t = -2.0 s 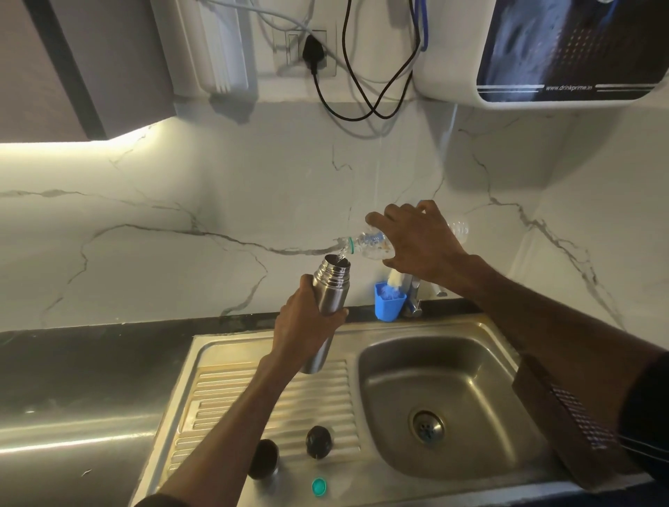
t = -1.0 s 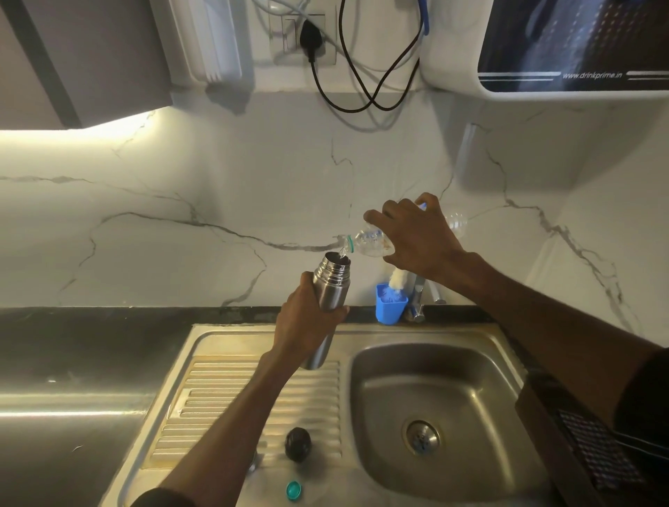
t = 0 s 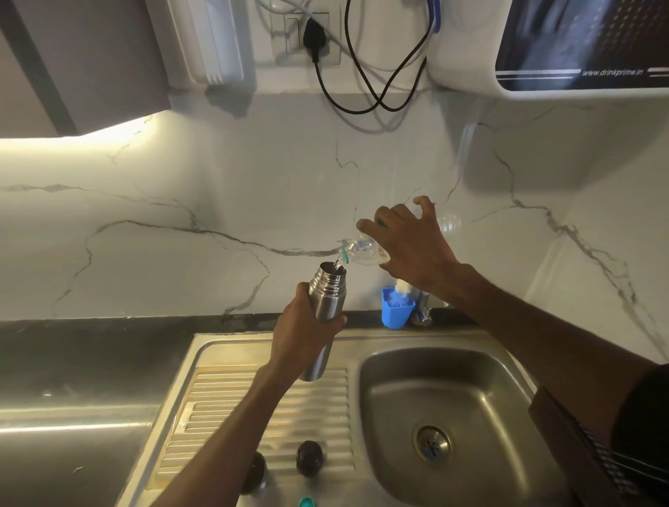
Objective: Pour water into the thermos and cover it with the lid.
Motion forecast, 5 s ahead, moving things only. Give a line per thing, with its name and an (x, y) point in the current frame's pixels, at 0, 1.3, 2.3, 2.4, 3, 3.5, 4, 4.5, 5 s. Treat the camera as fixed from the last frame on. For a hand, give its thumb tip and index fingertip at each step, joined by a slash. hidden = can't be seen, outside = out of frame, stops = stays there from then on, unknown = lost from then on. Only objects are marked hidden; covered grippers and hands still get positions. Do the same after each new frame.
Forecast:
stainless steel thermos: (322, 319) (299, 318) (237, 365) (229, 372) (225, 388) stops
clear plastic water bottle: (399, 239) (359, 227) (277, 337) (269, 355) (268, 385) (300, 416) (347, 442) (386, 413) (424, 384)
left hand: (345, 319)/(318, 296) (317, 319)/(294, 299) (253, 367)/(224, 348) (247, 372)/(216, 354) (246, 388)/(210, 365) (273, 458)/(269, 454) (311, 501)/(306, 498) (338, 387)/(335, 389) (404, 356)/(398, 352)
right hand: (385, 264)/(370, 225) (367, 241)/(330, 223) (267, 359)/(285, 327) (257, 376)/(280, 344) (256, 403)/(279, 366) (286, 439)/(307, 397) (328, 464)/(347, 422) (368, 432)/(380, 398) (402, 401)/(415, 374)

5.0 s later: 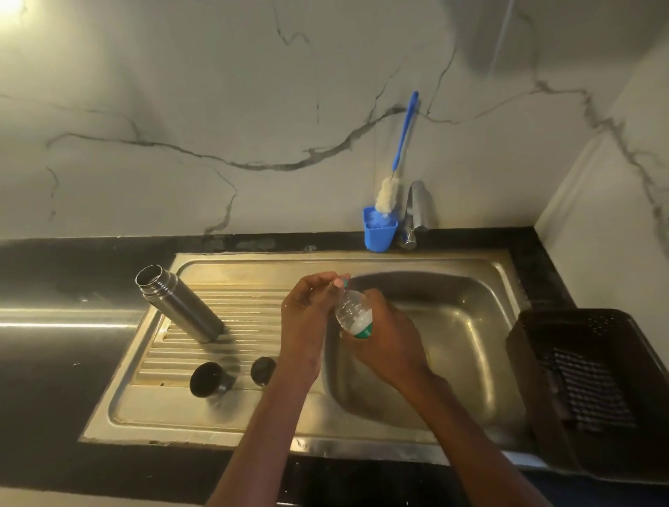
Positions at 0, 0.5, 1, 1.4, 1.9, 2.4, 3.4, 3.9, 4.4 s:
clear plastic water bottle: (356, 317) (340, 303) (341, 341) (314, 286) (318, 214) (310, 213) stops
green bottle cap: hidden hidden (307, 273) (294, 242) (321, 184) (307, 185) stops
black thermos stopper: (263, 371) (263, 371) (263, 371) (263, 371) (263, 371) (263, 371) (263, 371) (264, 349) (309, 326)
left hand: (343, 285)/(339, 281) (315, 274)/(313, 276) (304, 275)/(309, 274) (280, 239)/(286, 238) (301, 308)/(283, 272) (301, 307)/(283, 271) (248, 309)/(256, 293) (168, 357)/(162, 335) (203, 306)/(164, 291)
right hand: (340, 331)/(361, 304) (319, 319)/(339, 284) (309, 302)/(298, 315) (292, 304)/(318, 279) (304, 222)/(329, 207) (302, 226)/(322, 207) (254, 339)/(268, 319) (249, 340)/(252, 342) (302, 303)/(309, 311)

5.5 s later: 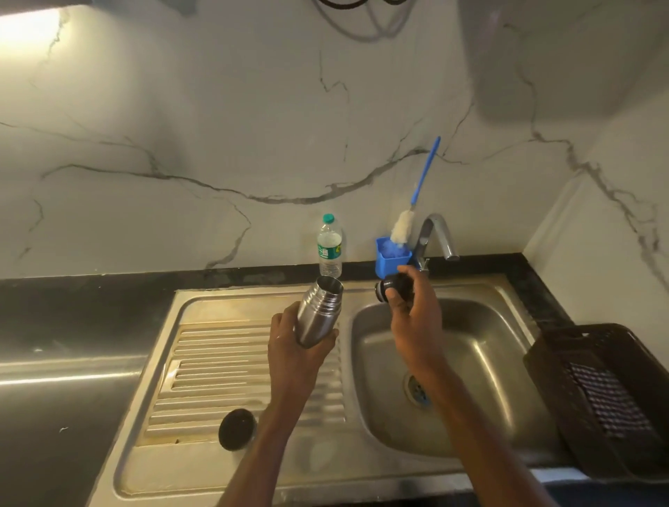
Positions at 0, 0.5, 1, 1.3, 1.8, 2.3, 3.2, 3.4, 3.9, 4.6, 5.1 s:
stainless steel thermos: (314, 322) (331, 330) (335, 334) (330, 343) (316, 347) (295, 342) (224, 357) (214, 360) (184, 373) (213, 375) (294, 344)
black thermos stopper: (394, 289) (383, 278) (374, 298) (367, 303) (352, 306) (324, 300) (253, 311) (233, 318) (196, 332) (225, 331) (313, 304)
steel thermos cup lid: (238, 430) (238, 430) (238, 430) (238, 430) (238, 430) (238, 430) (238, 430) (238, 430) (238, 430) (297, 370) (374, 304)
left hand: (336, 337)/(305, 307) (354, 348)/(326, 309) (361, 351)/(337, 310) (356, 356)/(332, 316) (343, 361)/(317, 319) (321, 355)/(293, 315) (247, 365)/(217, 326) (237, 372)/(205, 332) (203, 383)/(165, 355) (239, 382)/(204, 356) (318, 356)/(285, 321)
right hand: (390, 294)/(396, 279) (389, 292)/(384, 261) (381, 312)/(366, 279) (367, 313)/(359, 284) (347, 310)/(343, 288) (314, 310)/(316, 279) (221, 317)/(236, 301) (220, 335)/(221, 305) (236, 349)/(239, 342) (293, 358)/(296, 364) (367, 305)/(392, 285)

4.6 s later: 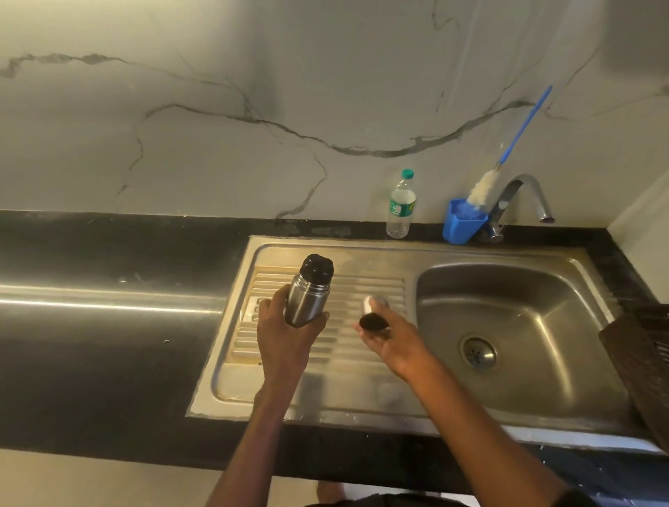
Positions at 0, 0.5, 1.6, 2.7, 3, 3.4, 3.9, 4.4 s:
stainless steel thermos: (301, 307) (380, 288) (415, 268) (367, 270) (376, 266) (391, 267) (396, 273) (320, 280)
black thermos stopper: (317, 269) (402, 252) hidden hidden hidden hidden hidden hidden
steel thermos cup lid: (374, 314) (465, 256) (462, 237) (404, 238) (409, 235) (426, 239) (428, 238) (318, 246)
left hand: (330, 315)/(298, 288) (404, 300)/(373, 265) (439, 287)/(428, 242) (396, 287)/(377, 247) (405, 285)/(386, 245) (422, 287)/(401, 248) (421, 293)/(402, 249) (341, 282)/(315, 257)
right hand: (375, 301)/(373, 309) (462, 255)/(487, 239) (460, 239)/(467, 215) (393, 235)/(394, 219) (406, 239)/(398, 215) (424, 235)/(417, 218) (412, 232)/(427, 226) (349, 232)/(353, 237)

